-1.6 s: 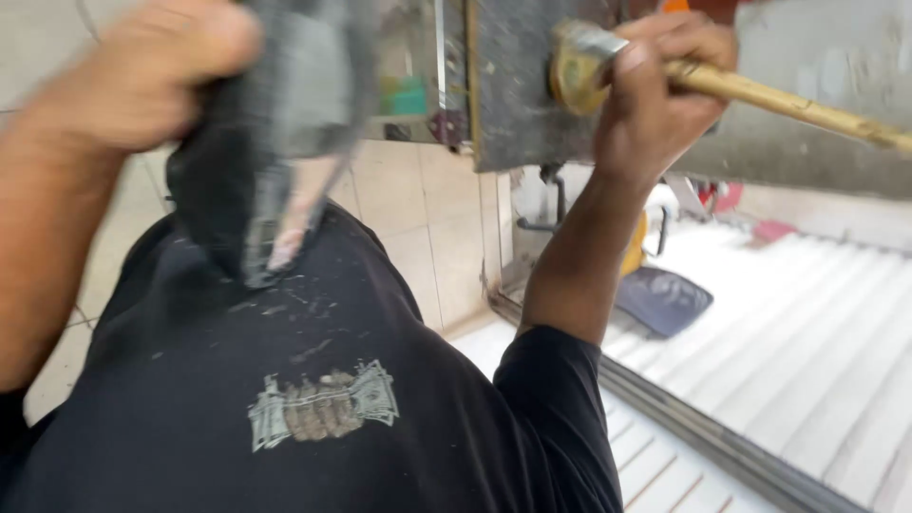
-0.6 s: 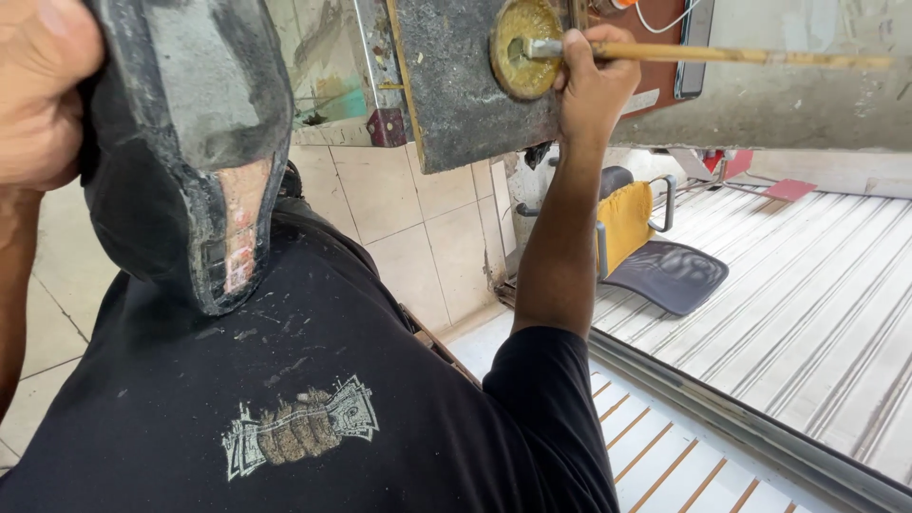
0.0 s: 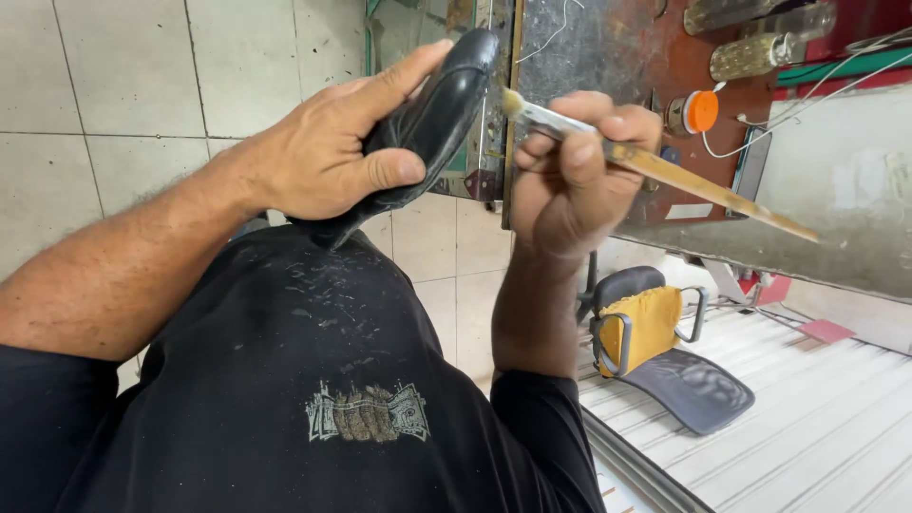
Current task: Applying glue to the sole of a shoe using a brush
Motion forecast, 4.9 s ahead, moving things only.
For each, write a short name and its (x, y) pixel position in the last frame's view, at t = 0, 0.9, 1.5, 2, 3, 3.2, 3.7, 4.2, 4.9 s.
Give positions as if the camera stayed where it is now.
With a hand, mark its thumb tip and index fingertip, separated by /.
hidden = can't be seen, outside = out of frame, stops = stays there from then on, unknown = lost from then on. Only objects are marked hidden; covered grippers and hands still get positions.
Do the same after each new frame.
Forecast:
black leather shoe: (416, 135) (376, 152) (402, 132) (384, 144) (361, 142) (362, 144) (354, 149) (344, 173) (338, 172)
long wooden-handled brush: (656, 167) (667, 217) (671, 143) (652, 201) (593, 186) (591, 175) (635, 188) (657, 163) (666, 110)
left hand: (414, 165)/(441, 40) (391, 162)/(421, 44) (379, 195)/(411, 64) (378, 179)/(418, 59) (349, 172)/(379, 89) (352, 177)/(380, 85) (353, 206)/(412, 75) (365, 203)/(427, 119) (364, 195)/(419, 124)
right hand: (584, 140)/(606, 132) (511, 151)/(560, 150) (554, 106)/(587, 101) (498, 170)/(548, 161) (460, 163)/(500, 155) (462, 154)/(494, 156) (480, 149)/(528, 138) (494, 132)/(538, 124) (510, 87)/(559, 78)

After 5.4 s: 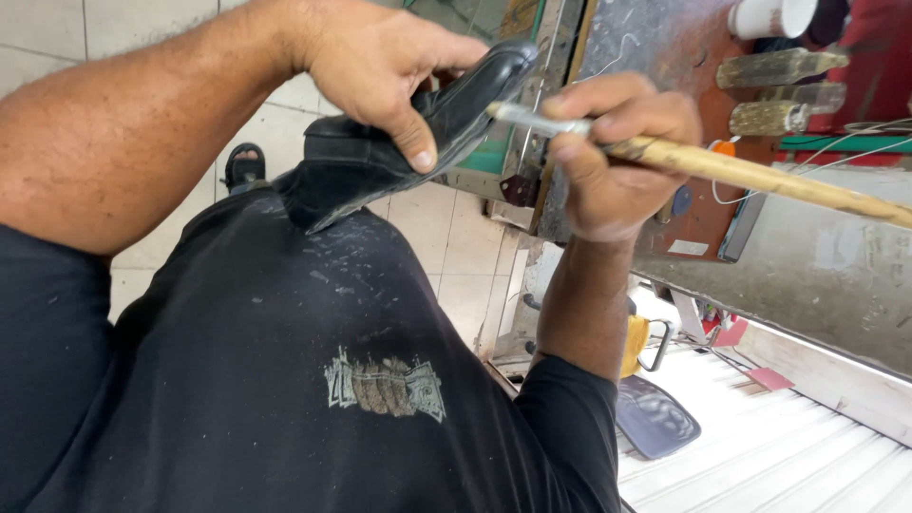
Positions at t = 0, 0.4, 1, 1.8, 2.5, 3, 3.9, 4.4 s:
black leather shoe: (399, 145) (392, 140) (447, 98) (427, 82) (379, 82) (304, 104) (450, 173) (473, 154)
long wooden-handled brush: (712, 165) (686, 221) (704, 166) (642, 148) (596, 86) (735, 245) (670, 189) (708, 186)
left hand: (426, 168)/(485, 113) (415, 163)/(474, 106) (430, 175)/(490, 29) (416, 104)/(441, 42) (365, 131)/(404, 26) (262, 49)/(280, 16) (469, 99)/(475, 82) (504, 67)/(514, 72)
right hand: (561, 135)/(606, 129) (537, 135)/(565, 147) (571, 105)/(607, 111) (521, 122)/(556, 127) (433, 103)/(480, 86) (652, 178)/(675, 194) (657, 180)/(659, 187) (648, 173)/(659, 174)

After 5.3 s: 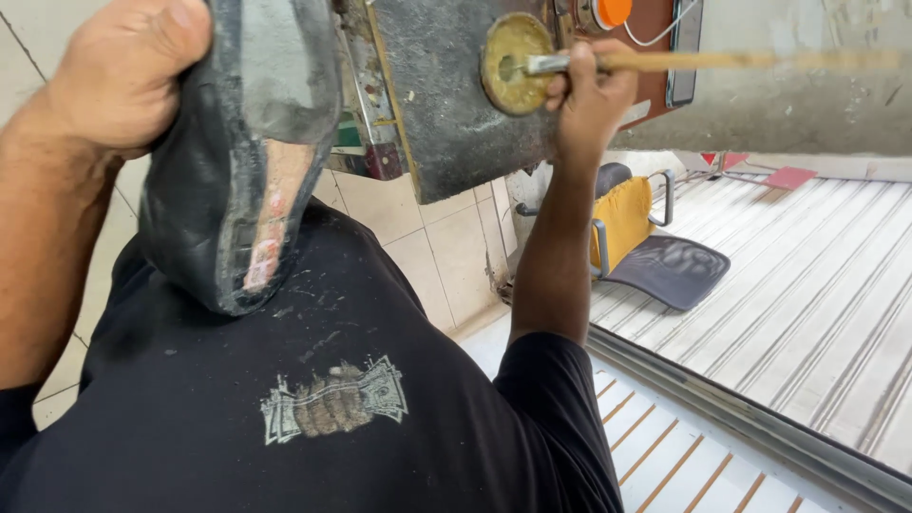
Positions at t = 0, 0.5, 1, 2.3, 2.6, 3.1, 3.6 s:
black leather shoe: (249, 143) (262, 149) (241, 172) (268, 184) (269, 178) (265, 184) (244, 189)
long wooden-handled brush: (712, 60) (579, 66) (549, 85) (535, 196) (539, 150) (543, 111) outside
left hand: (198, 9)/(258, 30) (258, 25)/(322, 37) (227, 45)/outside (278, 43)/outside (274, 42)/outside (271, 50)/outside (220, 75)/outside
right hand: (586, 46)/(576, 54) (427, 47)/(463, 34) (359, 101)/(397, 101) (351, 182)/(385, 189) (364, 115)/(393, 135) (372, 82)/(405, 99) outside

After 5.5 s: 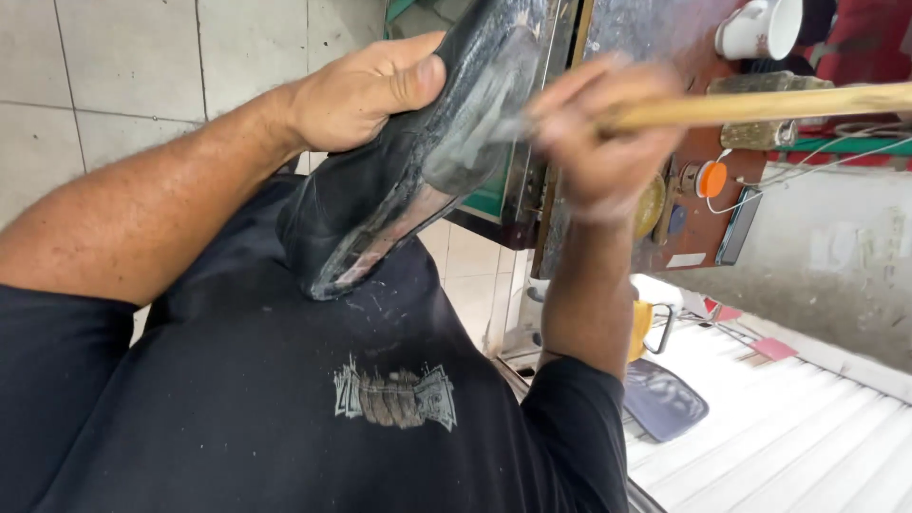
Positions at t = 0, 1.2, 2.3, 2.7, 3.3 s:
black leather shoe: (420, 157) (463, 218) (422, 256) (352, 227) (254, 189)
long wooden-handled brush: (720, 108) (636, 208) (745, 316) (586, 226) (462, 187)
left hand: (437, 78)/(491, 86) (471, 190)/(489, 173) (437, 216)/(455, 170) (375, 184)/(408, 157) (286, 110)/(315, 62)
right hand: (549, 117)/(590, 122) (644, 204)/(650, 215) (693, 278)/(706, 284) (444, 224)/(470, 219) (313, 154)/(350, 168)

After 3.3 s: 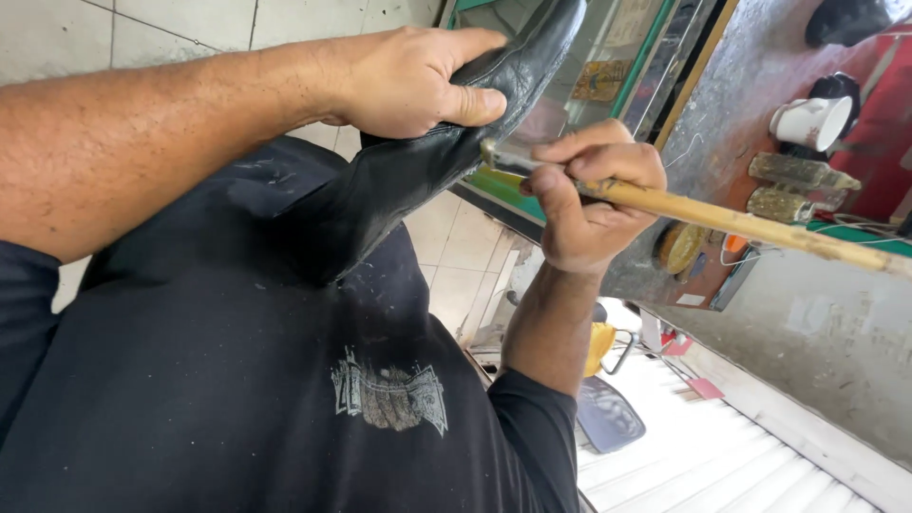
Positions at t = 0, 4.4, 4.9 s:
long wooden-handled brush: (705, 215) (664, 182) (664, 182)
glue bottle with nozzle: (801, 172) (693, 248) (708, 278)
right hand: (562, 154)/(586, 172) (694, 274)/(716, 243) (684, 293)/(704, 283)

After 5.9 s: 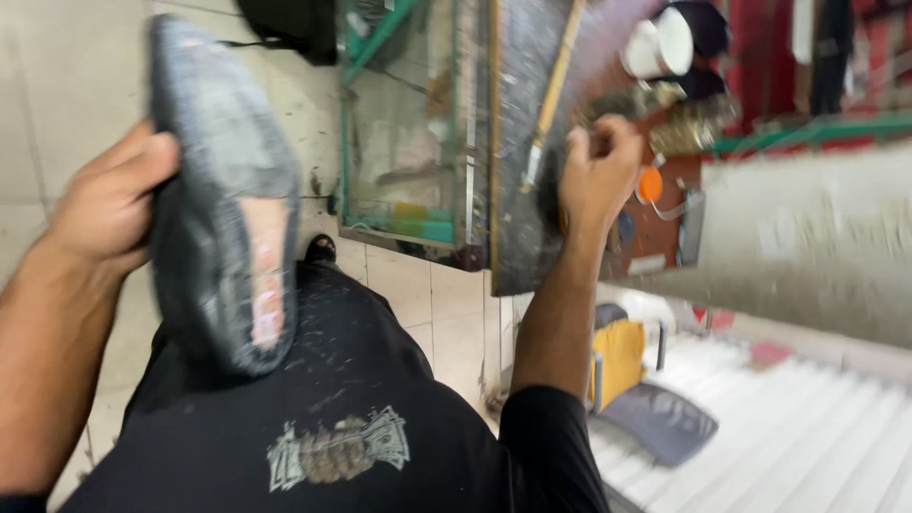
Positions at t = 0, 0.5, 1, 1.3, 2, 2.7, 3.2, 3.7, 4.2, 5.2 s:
black leather shoe: (228, 200) (180, 217) (233, 241) (291, 257) (382, 303) (375, 313) (364, 324) (344, 324) (368, 330) (354, 338)
long wooden-handled brush: (559, 78) (570, 53) (721, 311) (732, 268) (692, 250) (556, 335) (514, 321) (447, 377) (549, 265) (469, 378)
left hand: (171, 145)/(200, 114) (141, 138)/(169, 111) (200, 182)/(249, 150) (266, 221)/(303, 173) (373, 272)/(374, 230) (389, 278)/(399, 224) (367, 300)/(346, 211) (357, 297)/(331, 212) (377, 331)/(360, 232) (367, 313)/(349, 227)
right hand: (583, 133)/(598, 133) (533, 163)/(567, 139) (636, 232)/(649, 231) (617, 221)/(626, 218) (627, 201)/(633, 216) (456, 273)/(472, 257) (435, 247)/(443, 248) (406, 309)/(427, 303) (457, 209)/(471, 204) (417, 311)/(442, 296)

